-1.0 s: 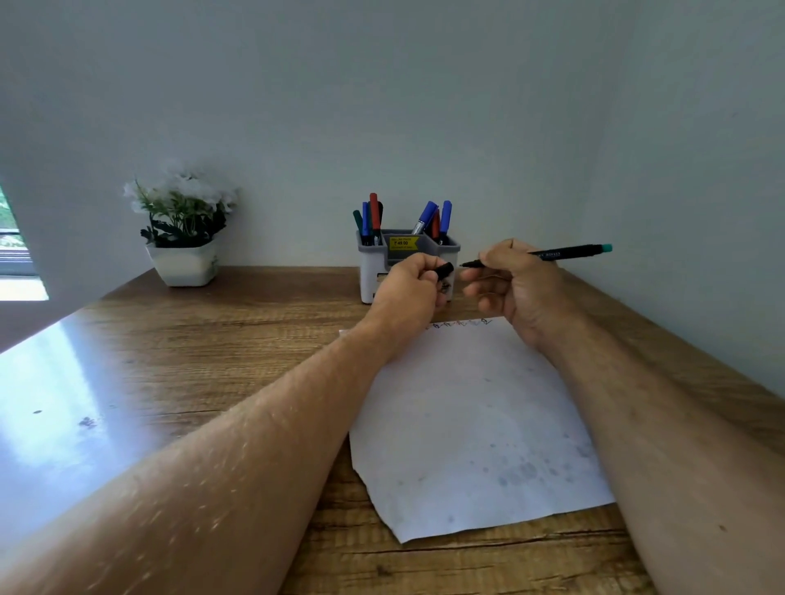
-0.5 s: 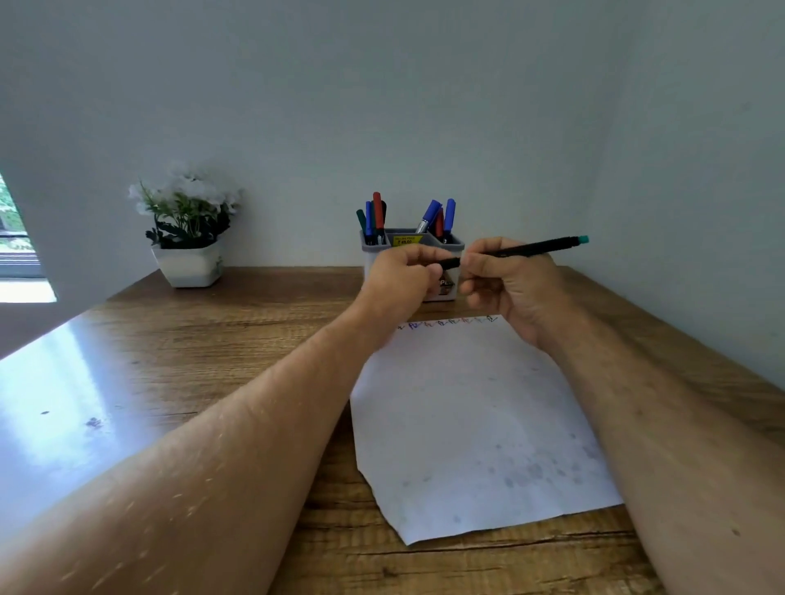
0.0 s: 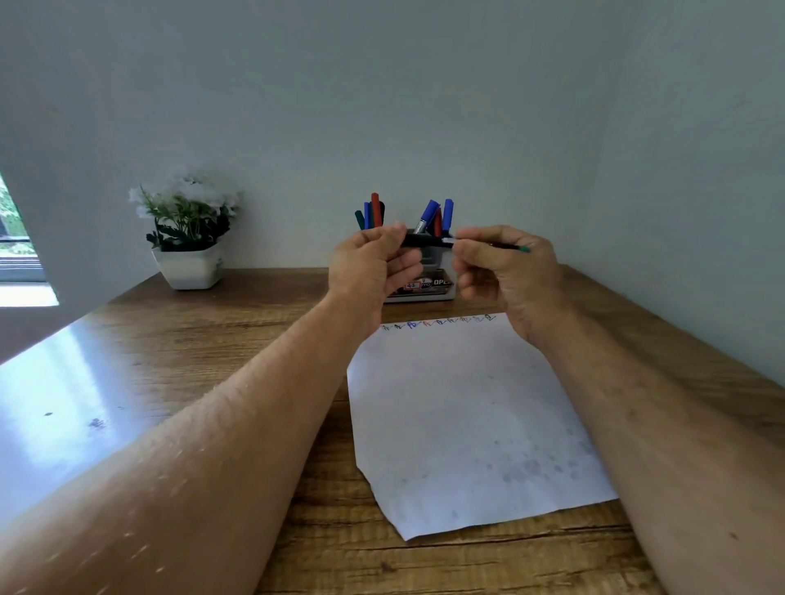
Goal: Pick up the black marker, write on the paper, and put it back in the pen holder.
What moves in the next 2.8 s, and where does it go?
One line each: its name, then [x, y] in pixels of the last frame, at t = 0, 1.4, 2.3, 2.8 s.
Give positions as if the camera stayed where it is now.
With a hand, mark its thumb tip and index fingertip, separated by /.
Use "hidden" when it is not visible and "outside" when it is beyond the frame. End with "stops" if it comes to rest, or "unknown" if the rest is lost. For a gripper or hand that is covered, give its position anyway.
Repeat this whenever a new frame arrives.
black marker with teal end: [464, 243] [415, 236] [443, 199] [447, 217]
black marker cap: [411, 240] [390, 203] [443, 175] [446, 204]
left hand: [402, 230]/[399, 235] [417, 232]/[389, 186] [449, 207]/[441, 161] [436, 219]/[437, 191]
right hand: [455, 245]/[457, 238] [438, 273]/[431, 241] [466, 262]/[458, 252] [472, 273]/[459, 267]

